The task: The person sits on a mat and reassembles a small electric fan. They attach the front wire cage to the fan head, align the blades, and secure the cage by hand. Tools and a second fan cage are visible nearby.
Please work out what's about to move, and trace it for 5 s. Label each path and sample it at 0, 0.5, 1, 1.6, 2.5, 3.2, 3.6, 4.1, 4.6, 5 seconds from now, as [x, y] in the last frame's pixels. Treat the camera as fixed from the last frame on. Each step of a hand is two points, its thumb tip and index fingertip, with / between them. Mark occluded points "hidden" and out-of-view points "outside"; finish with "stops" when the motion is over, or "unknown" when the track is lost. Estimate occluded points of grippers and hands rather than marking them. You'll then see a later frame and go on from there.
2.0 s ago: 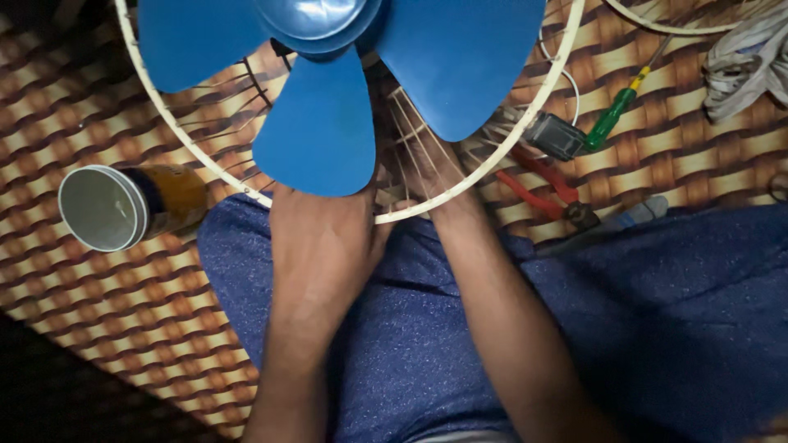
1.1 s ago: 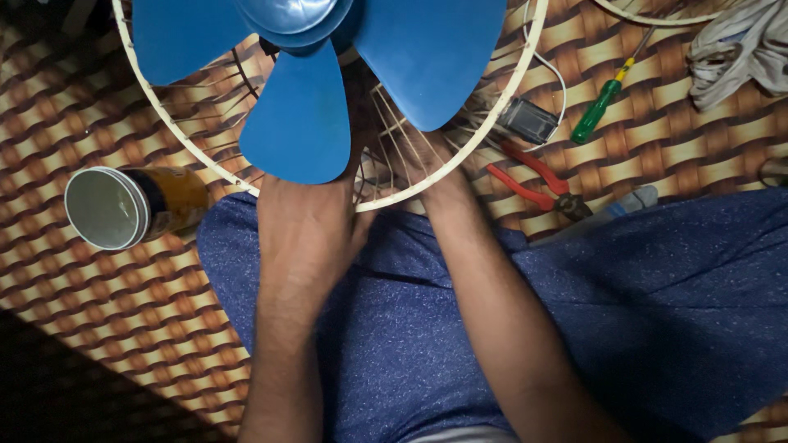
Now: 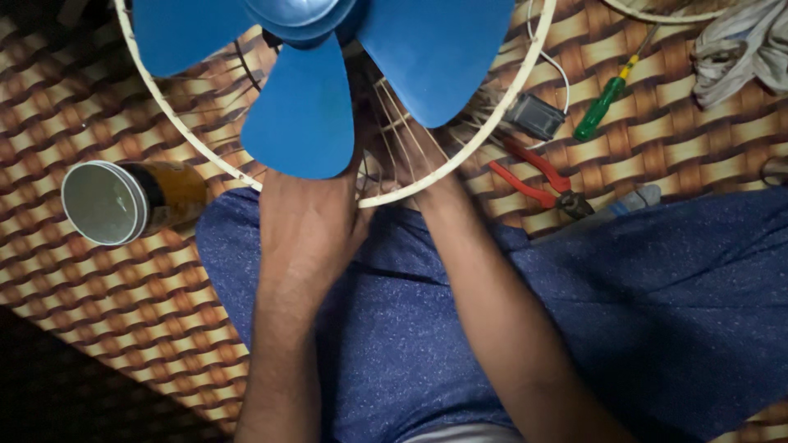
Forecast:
small fan with blue blades and cream rear cage: [302, 15] [304, 11] [312, 14] [302, 15] [293, 11] [288, 7] [280, 8] stops
left hand: [376, 193]/[356, 153] [369, 212]/[356, 179] [370, 199]/[358, 159] [367, 206]/[350, 168] [370, 201]/[347, 160] [359, 198]/[344, 161] [356, 195]/[339, 152] [358, 192]/[341, 146] [360, 196]/[344, 154] [357, 194]/[345, 152]

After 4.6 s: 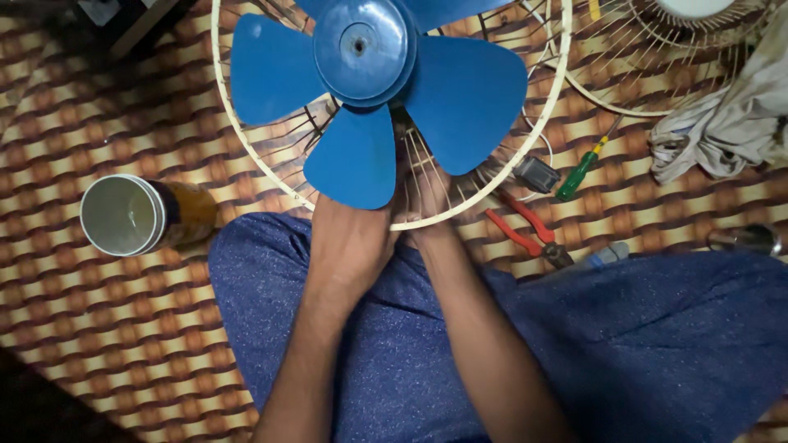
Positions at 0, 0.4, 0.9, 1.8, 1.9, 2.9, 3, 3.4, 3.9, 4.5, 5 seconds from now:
small fan with blue blades and cream rear cage: [366, 58] [367, 56] [365, 53] [363, 48] [359, 43] [365, 55] [349, 73] [351, 84] [415, 76] [405, 83] [428, 65]
left hand: [403, 214]/[395, 176] [402, 212]/[398, 174] [402, 210]/[402, 166] [398, 215]/[396, 170] [406, 220]/[395, 175] [414, 239]/[379, 189] [415, 239]/[381, 184] [413, 244]/[380, 196] [379, 253]/[347, 209] [368, 194]/[370, 171] [409, 141]/[410, 135]

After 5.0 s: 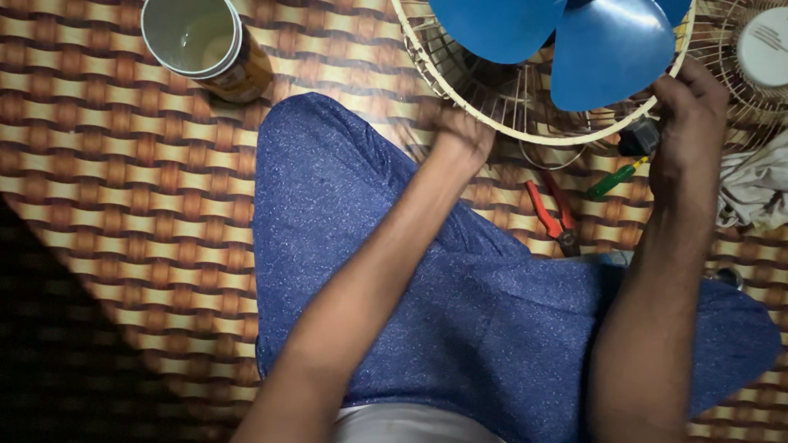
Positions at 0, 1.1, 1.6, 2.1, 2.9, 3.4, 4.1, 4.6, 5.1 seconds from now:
small fan with blue blades and cream rear cage: [557, 27] outside outside outside outside outside outside outside outside
left hand: [470, 100]/[475, 94] [457, 72]/[464, 63] [460, 14]/outside outside [373, 42]/outside [416, 92]/outside [353, 54]/outside [376, 64]/[384, 14] [394, 68]/[404, 48]
right hand: [652, 87]/[638, 61] [671, 82]/[658, 66] [623, 97]/[599, 101] [611, 113]/[589, 120] [659, 97]/[674, 66] [656, 105]/[693, 63] [590, 145]/[675, 104] [558, 160]/[690, 101] [529, 158]/[665, 91]

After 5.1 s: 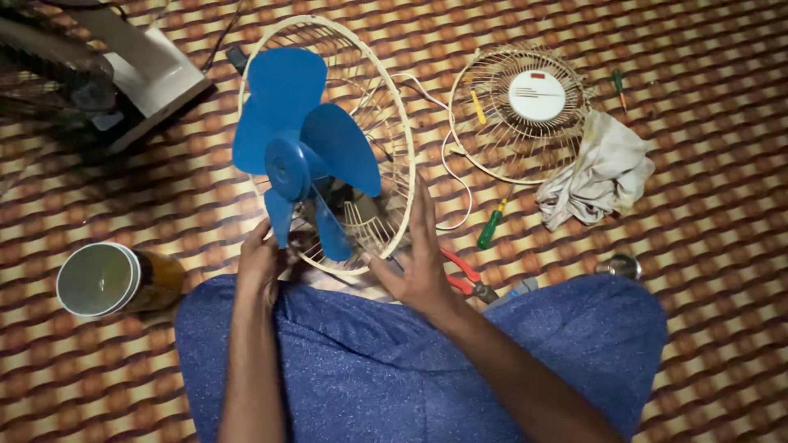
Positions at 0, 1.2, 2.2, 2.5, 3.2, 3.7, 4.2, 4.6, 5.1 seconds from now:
small fan with blue blades and cream rear cage: [318, 160] [330, 174] [282, 184] [281, 185] [306, 145] [314, 116] [322, 115] [325, 121] [321, 125]
left hand: [283, 231]/[287, 215] [174, 187]/[163, 164] [230, 275]/[197, 250] [229, 282]/[186, 256] [162, 149]/[155, 117] [230, 145]/[168, 97] [218, 139]/[169, 102] [231, 139]/[198, 114] [225, 137]/[194, 118]
right hand: [368, 256]/[416, 183] [398, 249]/[386, 235] [384, 207]/[381, 208] [357, 78]/[362, 43] [413, 138]/[434, 101] [414, 146]/[449, 107] [420, 145]/[462, 109] [417, 149]/[465, 104] [413, 149]/[455, 108]

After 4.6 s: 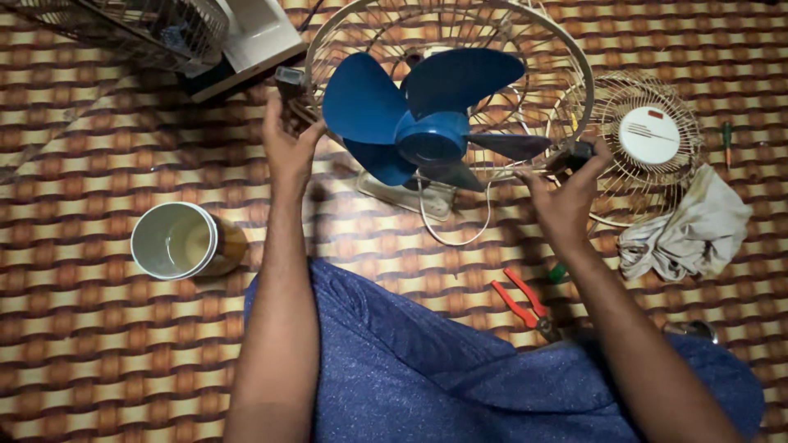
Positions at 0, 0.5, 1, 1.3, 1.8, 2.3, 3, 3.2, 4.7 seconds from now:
left hand: [326, 121]/[299, 89] [322, 118]/[296, 93] [323, 121]/[283, 90] [324, 120]/[287, 89] [322, 120]/[288, 89] [323, 118]/[293, 88] [322, 118]/[290, 90] [322, 118]/[292, 89] [423, 205]/[343, 189]
right hand: [522, 170]/[596, 137] [517, 169]/[586, 139] [528, 163]/[591, 133] [523, 171]/[585, 150] [525, 173]/[586, 158] [555, 168]/[623, 126] [544, 153]/[578, 113] [531, 159]/[579, 114] [530, 161]/[575, 120]

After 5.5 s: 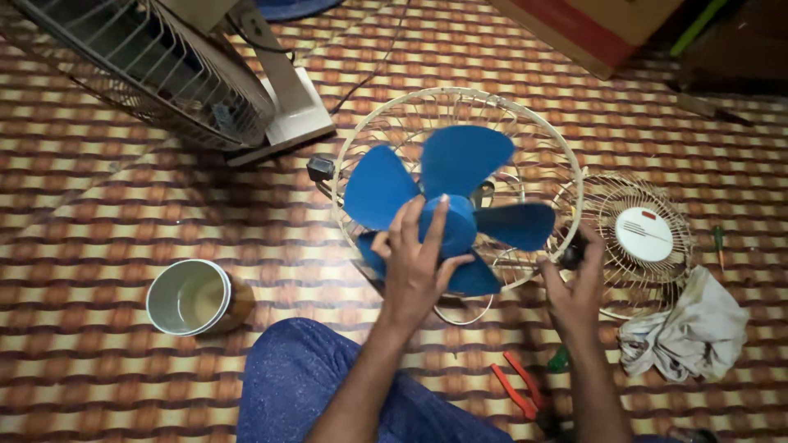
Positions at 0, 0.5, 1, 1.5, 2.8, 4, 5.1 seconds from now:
small fan with blue blades and cream rear cage: [449, 212] [452, 216] [449, 214] [444, 210] [454, 213] [474, 230] [474, 230]
left hand: [471, 258]/[445, 200] [441, 256]/[461, 214] [444, 256]/[459, 224] [433, 256]/[450, 220] [443, 249]/[444, 216] [490, 388]/[502, 369] [489, 375]/[490, 368]
right hand: [546, 260]/[576, 226] [558, 249]/[581, 227] [556, 255]/[576, 231] [547, 261]/[570, 239] [545, 250]/[546, 240] [504, 378]/[502, 365] [492, 359]/[478, 370]

